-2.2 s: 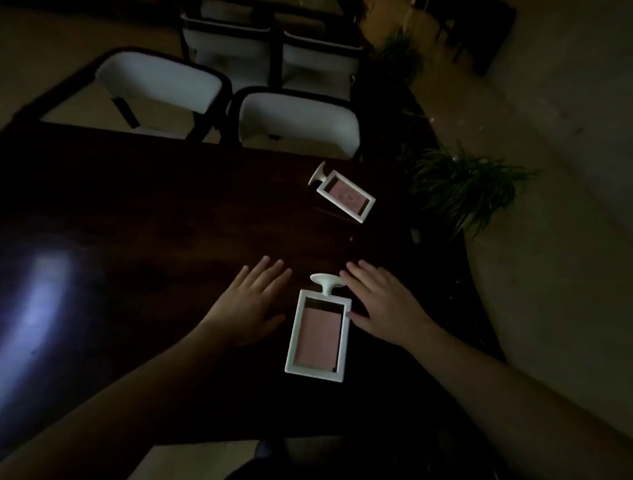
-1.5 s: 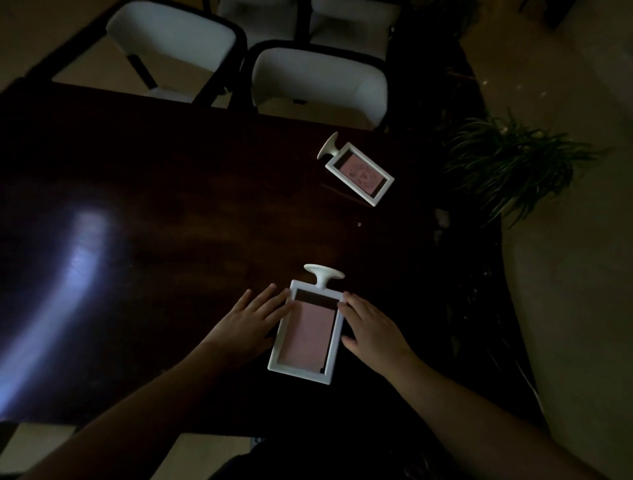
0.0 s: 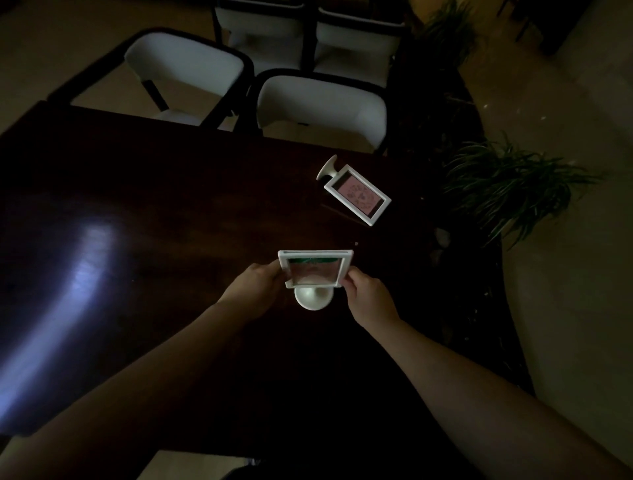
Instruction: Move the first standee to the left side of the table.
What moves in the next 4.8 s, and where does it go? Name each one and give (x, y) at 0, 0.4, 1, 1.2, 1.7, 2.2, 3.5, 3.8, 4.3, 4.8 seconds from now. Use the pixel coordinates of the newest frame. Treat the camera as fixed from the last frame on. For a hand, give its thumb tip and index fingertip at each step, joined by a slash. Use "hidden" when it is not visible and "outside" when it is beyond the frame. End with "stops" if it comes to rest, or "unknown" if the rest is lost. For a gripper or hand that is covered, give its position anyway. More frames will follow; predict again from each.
white standee with pink and green card: (315, 274) (317, 271) (316, 270) (316, 270) (316, 269) (314, 267) (232, 279) (217, 274) (186, 260) (149, 251)
left hand: (287, 270)/(288, 276) (290, 270)/(292, 273) (289, 303)/(282, 283) (302, 323)/(288, 288) (325, 339)/(307, 301) (330, 335)/(312, 303) (221, 363)/(215, 322) (196, 352)/(192, 311) (182, 336)/(179, 299) (160, 323)/(153, 288)
right hand: (343, 279)/(341, 279) (345, 274)/(343, 275) (343, 290)/(350, 274) (342, 305)/(346, 283) (344, 331)/(328, 294) (343, 329)/(324, 296) (256, 342)/(241, 309) (244, 339)/(226, 305) (224, 321)/(201, 291) (197, 303)/(174, 278)

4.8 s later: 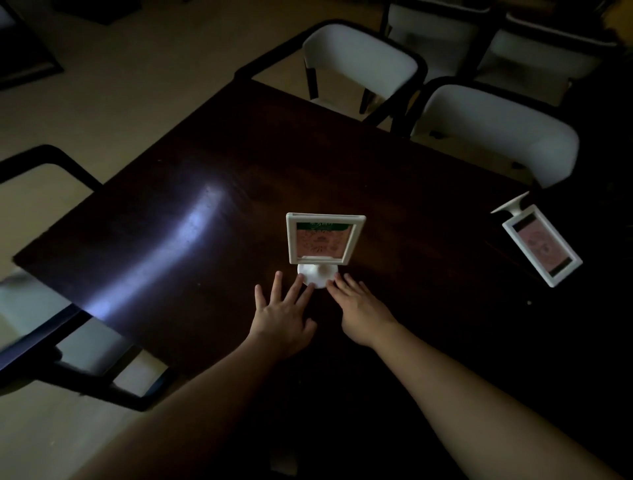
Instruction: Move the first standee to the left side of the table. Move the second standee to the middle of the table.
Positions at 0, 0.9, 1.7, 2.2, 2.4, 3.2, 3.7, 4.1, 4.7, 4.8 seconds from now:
white standee with pink and green card: (322, 244) (260, 199) (212, 160) (194, 148) (192, 147) (183, 159) stops
white standee with pink card: (540, 242) (540, 242) (540, 242) (540, 242) (540, 242) (540, 242) (540, 242) (540, 242) (540, 242) (526, 240)
left hand: (314, 319)/(311, 280) (231, 257)/(237, 226) (180, 210)/(186, 184) (162, 197)/(170, 173) (161, 197)/(168, 173) (202, 213)/(208, 176) (288, 251)/(297, 205) (387, 284)/(394, 235) (472, 269)/(490, 227) (474, 272)/(493, 230)
right hand: (347, 309)/(329, 275) (269, 253)/(256, 224) (216, 209)/(205, 183) (198, 196)/(188, 172) (197, 198)/(186, 172) (223, 218)/(237, 189) (326, 251)/(356, 222) (431, 269)/(463, 248) (523, 266)/(568, 236) (525, 264)/(568, 229)

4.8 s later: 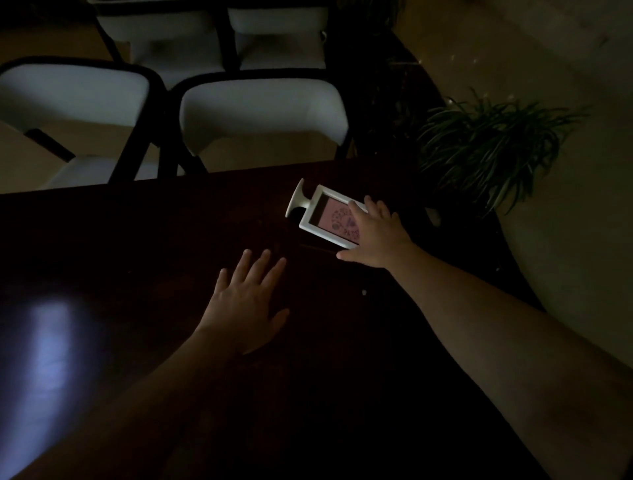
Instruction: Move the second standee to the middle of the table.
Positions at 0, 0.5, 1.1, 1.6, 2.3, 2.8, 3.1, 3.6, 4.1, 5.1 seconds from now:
white standee with pink card: (338, 218) (337, 224) (305, 259) (230, 295) (194, 313) (206, 320) (208, 317) (216, 317) (177, 329) (25, 368)
left hand: (290, 309)/(280, 253) (284, 319)/(273, 262) (254, 330)/(234, 268) (195, 368)/(169, 319) (174, 385)/(156, 346) (164, 417)/(139, 368) (153, 441)/(138, 383) (156, 439)/(156, 382) (127, 457)/(128, 399) outside
right hand: (339, 257)/(354, 199) (333, 256)/(338, 195) (316, 302)/(286, 229) (247, 320)/(160, 286) (157, 439)/(119, 423) (207, 423)/(187, 369) (188, 432)/(181, 371) (177, 437)/(178, 378) (156, 448)/(148, 389) outside

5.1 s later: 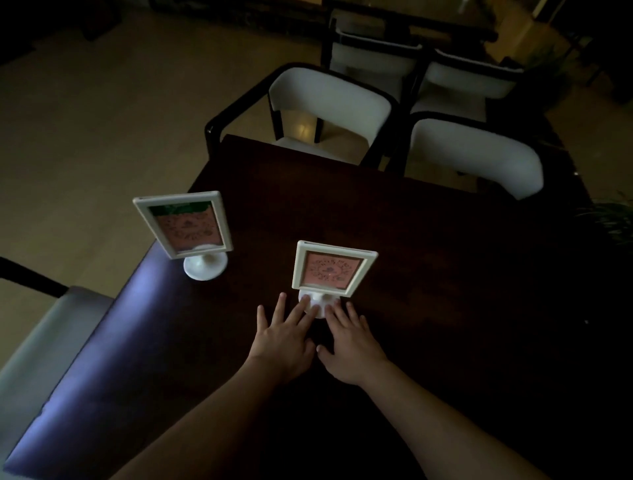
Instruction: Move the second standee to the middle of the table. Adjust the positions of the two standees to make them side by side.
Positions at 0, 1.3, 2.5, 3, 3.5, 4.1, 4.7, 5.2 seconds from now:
white standee with pink and green card: (190, 232) (190, 232) (194, 231) (199, 235) (200, 237) (208, 237) stops
white standee with pink card: (329, 274) (266, 245) (241, 241) (251, 244) (251, 244) (255, 245) stops
left hand: (311, 338)/(313, 301) (244, 304)/(248, 269) (181, 199)/(197, 192) (184, 201)/(202, 197) (185, 209)/(206, 186) (198, 204)/(212, 199) (198, 205)/(213, 199) (196, 203)/(211, 194)
right hand: (315, 342)/(327, 300) (253, 310)/(266, 272) (246, 216)/(245, 204) (259, 216)/(256, 213) (251, 224)/(256, 195) (262, 215)/(259, 213) stops

